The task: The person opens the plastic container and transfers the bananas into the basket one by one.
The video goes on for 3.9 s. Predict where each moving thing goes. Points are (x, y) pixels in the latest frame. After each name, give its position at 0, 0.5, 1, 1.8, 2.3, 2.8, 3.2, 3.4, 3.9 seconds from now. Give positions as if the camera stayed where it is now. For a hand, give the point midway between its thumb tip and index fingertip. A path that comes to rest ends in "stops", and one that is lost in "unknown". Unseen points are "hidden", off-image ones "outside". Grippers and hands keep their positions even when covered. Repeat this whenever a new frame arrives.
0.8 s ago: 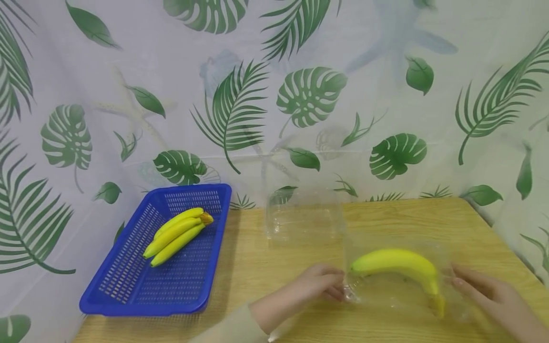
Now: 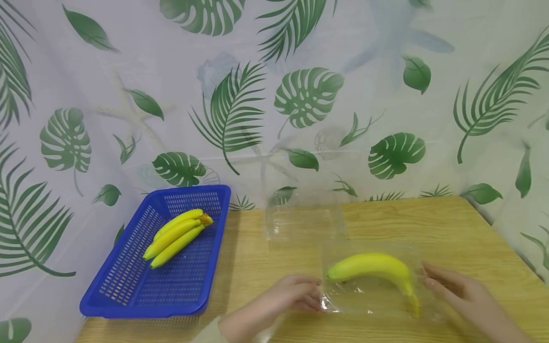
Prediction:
clear plastic clamshell container: (375, 280) (358, 277) (340, 276) (318, 273) (309, 271) stops
single yellow banana: (380, 264) (362, 261) (343, 260) (322, 257) (313, 254) stops
left hand: (324, 276) (309, 275) (294, 274) (276, 273) (269, 271) (264, 274) stops
right hand: (419, 261) (402, 260) (384, 259) (363, 254) (354, 251) (350, 249) (349, 245) (348, 240) (337, 236)

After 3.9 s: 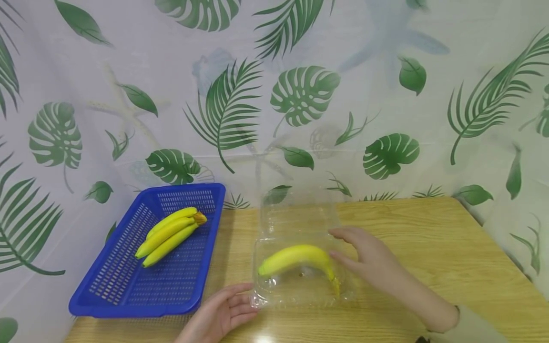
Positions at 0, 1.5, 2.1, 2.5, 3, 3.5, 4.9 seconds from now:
left hand: (258, 276) (259, 277) (258, 277) (260, 279) (260, 282) (264, 286) (266, 292)
right hand: (332, 236) (282, 267) (272, 281) (266, 283) (262, 282) stops

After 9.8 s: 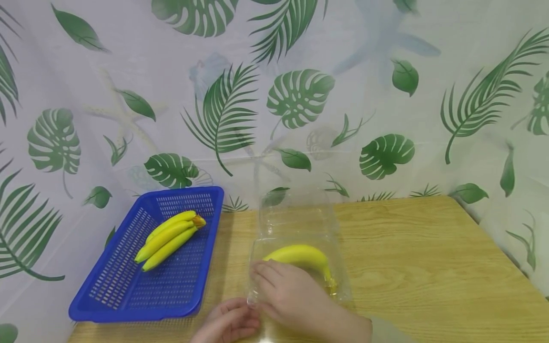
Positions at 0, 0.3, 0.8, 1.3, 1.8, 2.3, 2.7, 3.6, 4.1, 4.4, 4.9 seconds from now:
left hand: (264, 295) (267, 299) (277, 302) (285, 304) (292, 309) (303, 311) (311, 313) (327, 313) (330, 306) (333, 303) (336, 299)
right hand: (263, 277) (270, 276) (281, 273) (292, 270) (302, 265) (317, 258) (326, 256) (341, 259) (348, 262) (348, 267) (344, 274)

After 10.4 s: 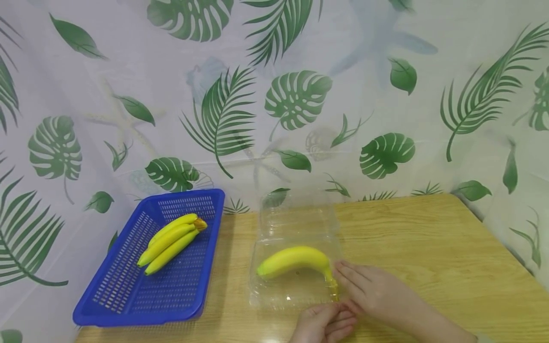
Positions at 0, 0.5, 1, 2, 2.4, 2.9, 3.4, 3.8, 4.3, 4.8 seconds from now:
clear plastic clamshell container: (297, 272) (296, 272) (296, 271) (296, 267) (296, 265) (296, 260) (296, 256) (296, 253) stops
right hand: (339, 274) (339, 274) (339, 268) (338, 241) (336, 230) (336, 218) (333, 206) (332, 199) (331, 195) (331, 193)

